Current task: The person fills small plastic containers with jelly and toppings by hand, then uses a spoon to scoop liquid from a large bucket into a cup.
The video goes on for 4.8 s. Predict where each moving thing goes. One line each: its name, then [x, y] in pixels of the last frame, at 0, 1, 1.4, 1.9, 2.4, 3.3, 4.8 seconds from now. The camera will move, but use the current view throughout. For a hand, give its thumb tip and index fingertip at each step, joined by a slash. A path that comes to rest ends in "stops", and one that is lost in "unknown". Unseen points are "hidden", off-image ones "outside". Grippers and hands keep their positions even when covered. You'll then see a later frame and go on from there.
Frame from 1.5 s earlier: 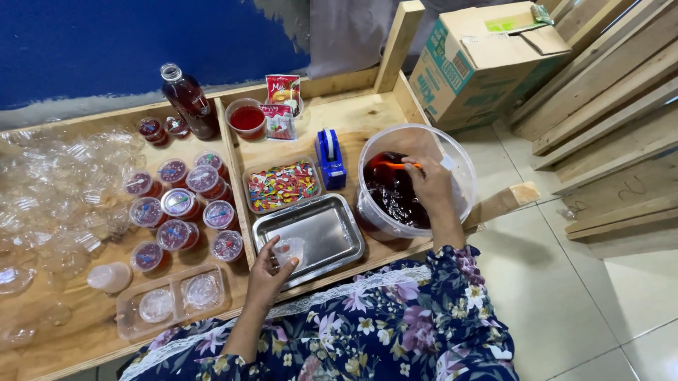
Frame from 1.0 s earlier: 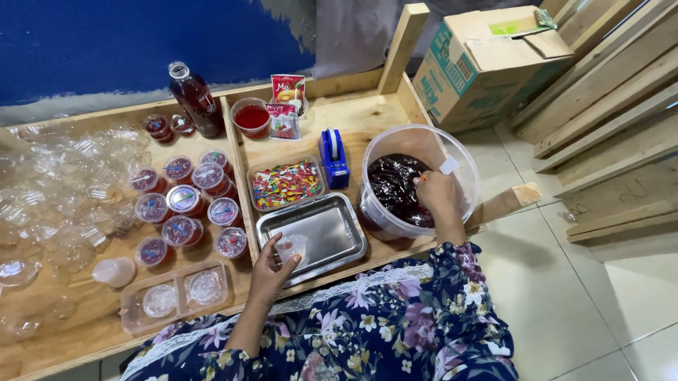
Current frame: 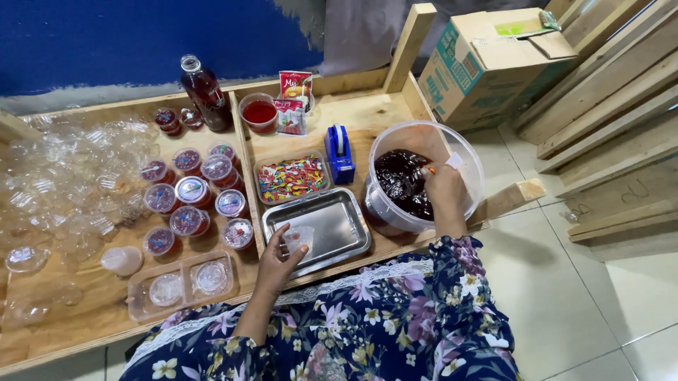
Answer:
orange plastic ladle: [430, 170] [414, 159] [421, 182] [404, 187] [417, 168] [423, 161] [319, 203]
small clear plastic cup: [298, 239] [297, 239] [298, 239] [299, 239] [302, 236] [305, 230] [282, 227]
left hand: [308, 249]/[288, 226] [307, 249]/[288, 225] [307, 248]/[288, 224] [308, 249]/[289, 225] [313, 246]/[294, 222] [316, 241]/[295, 214] [296, 234]/[266, 209]
right hand: [425, 172]/[423, 172] [422, 155]/[424, 153] [419, 173]/[420, 175] [413, 169]/[411, 174] [458, 149]/[445, 157] [436, 152]/[437, 155] [370, 194]/[355, 201]

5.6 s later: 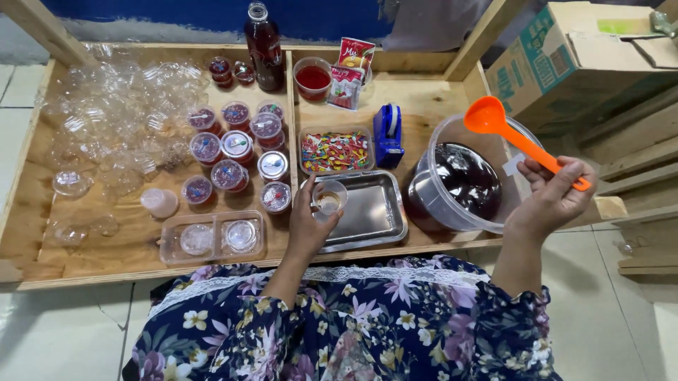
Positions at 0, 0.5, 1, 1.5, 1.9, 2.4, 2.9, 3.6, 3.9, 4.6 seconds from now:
orange plastic ladle: [519, 139] [493, 163] [519, 159] [425, 163] [363, 184] [427, 153] [494, 165] [513, 161] [441, 162] [383, 173]
right hand: [579, 164]/[568, 160] [521, 156]/[513, 161] [589, 169]/[570, 170] [505, 161]/[481, 167] [402, 196]/[391, 198] [501, 172]/[483, 168] [528, 163]/[521, 162] [591, 176]/[570, 176] [526, 167]/[499, 169] [445, 177]/[425, 178]

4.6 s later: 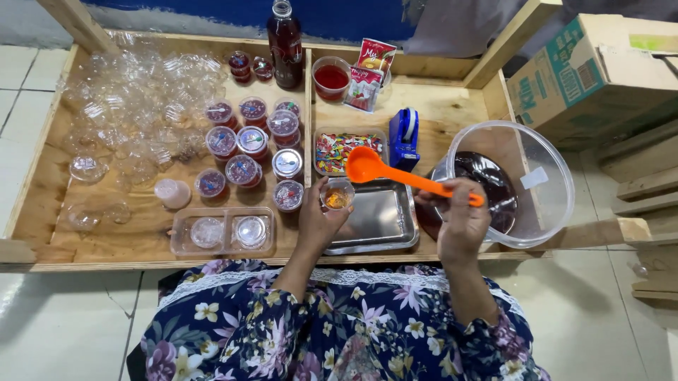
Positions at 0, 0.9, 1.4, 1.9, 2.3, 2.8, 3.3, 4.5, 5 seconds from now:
orange plastic ladle: [403, 177] [511, 177] [515, 166] [388, 185] [431, 167] [520, 175] [524, 178] [420, 172] [522, 176]
small clear plastic cup: [337, 196] [349, 202] [338, 197] [335, 196] [338, 196] [349, 204] [348, 205] [337, 197] [348, 204]
left hand: [353, 210]/[326, 178] [359, 220]/[344, 182] [350, 213]/[327, 178] [351, 209]/[325, 178] [353, 212]/[329, 177] [358, 221]/[345, 182] [358, 222]/[343, 183] [350, 212]/[326, 178] [356, 221]/[342, 183]
right hand: [467, 185]/[446, 184] [547, 173]/[538, 174] [599, 190]/[574, 185] [443, 194]/[425, 198] [499, 186]/[478, 184] [558, 176]/[551, 177] [588, 184]/[572, 184] [485, 190]/[465, 185] [564, 178]/[554, 179]

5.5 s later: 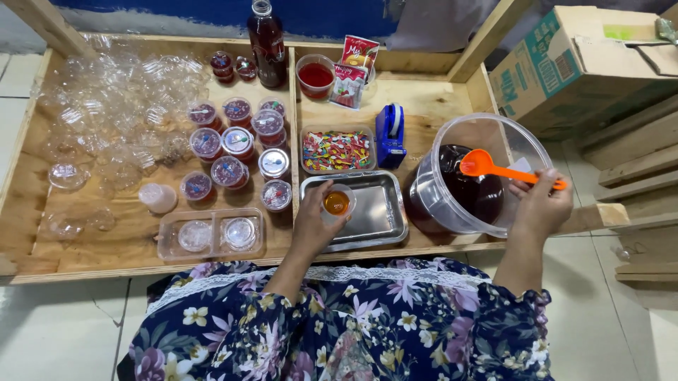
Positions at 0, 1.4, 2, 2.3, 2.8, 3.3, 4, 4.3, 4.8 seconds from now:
orange plastic ladle: [505, 173] [481, 149] [493, 171] [509, 171] [463, 164] [365, 189] [511, 159] [493, 171] [514, 168]
left hand: [347, 218]/[331, 180] [342, 213]/[322, 178] [345, 218]/[330, 180] [345, 217]/[327, 180] [341, 214]/[319, 181] [343, 211]/[317, 180] [341, 218]/[323, 182] stops
right hand: [555, 170]/[544, 170] [548, 177]/[535, 172] [524, 166]/[515, 168] [565, 172]/[550, 173] [544, 177]/[522, 175] [399, 212]/[389, 210] [565, 175]/[554, 174] [522, 169]/[515, 172] [576, 178]/[561, 177]

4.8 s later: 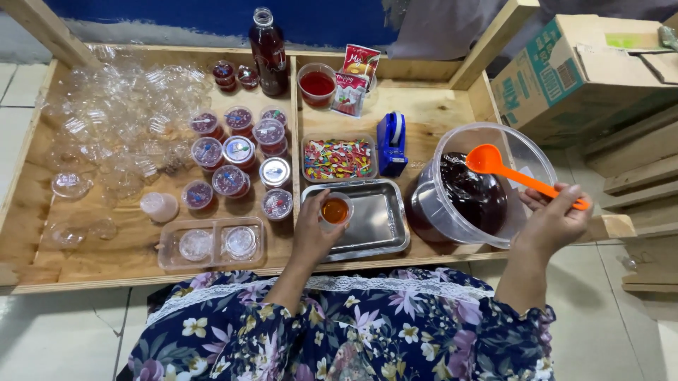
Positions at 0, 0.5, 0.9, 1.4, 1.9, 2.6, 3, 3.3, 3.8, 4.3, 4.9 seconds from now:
orange plastic ladle: [516, 176] [447, 172] [372, 194] [446, 166] [510, 183] [525, 178] [451, 174] [393, 187] [389, 181] [508, 174] [507, 182]
small clear plastic cup: [336, 210] [327, 202] [325, 203] [328, 203] [334, 209] [332, 208] [324, 202] [324, 201] [323, 200] [329, 204] [333, 209]
left hand: [346, 226]/[328, 190] [338, 219]/[316, 186] [341, 216]/[316, 184] [342, 218]/[317, 186] [344, 227]/[327, 189] [343, 225]/[324, 189] [336, 218]/[314, 185] [339, 216]/[313, 183] [339, 216]/[312, 183] [340, 223]/[322, 186] [344, 228]/[325, 190]
right hand: [579, 186]/[563, 185] [522, 182]/[504, 182] [411, 213]/[399, 214] [519, 192]/[498, 185] [549, 182]/[542, 182] [597, 193]/[582, 193] [525, 185]/[509, 187] [453, 195]/[436, 196] [440, 205]/[421, 202] [551, 181]/[546, 180] [567, 185]/[553, 187]

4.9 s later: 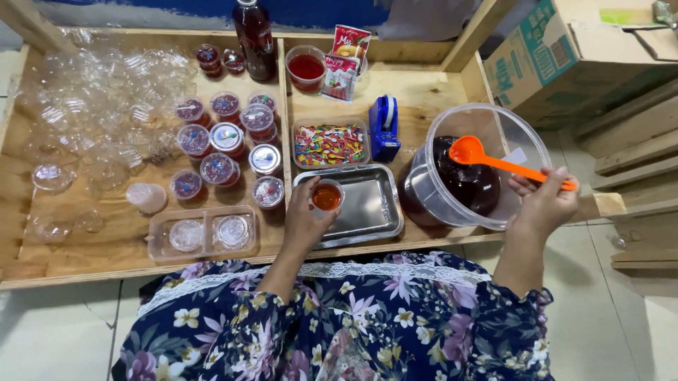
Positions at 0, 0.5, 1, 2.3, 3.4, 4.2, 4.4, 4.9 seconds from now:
orange plastic ladle: [503, 165] [437, 163] [344, 193] [361, 206] [349, 215] stops
small clear round lid: [231, 232] [231, 232] [231, 232] [231, 232] hidden [214, 204] [253, 193] [341, 201]
left hand: [338, 216]/[318, 178] [333, 216]/[314, 185] [336, 215]/[320, 187] [333, 231]/[317, 196] [206, 203]/[217, 215] [194, 203]/[195, 194] [227, 195]/[220, 187] [315, 215]/[310, 205]
right hand: [564, 167]/[550, 170] [513, 166]/[495, 167] [368, 198]/[362, 201] [362, 217]/[359, 210] [219, 220]/[221, 214] [224, 209]/[222, 186] [268, 194]/[265, 174] [353, 198]/[351, 186]

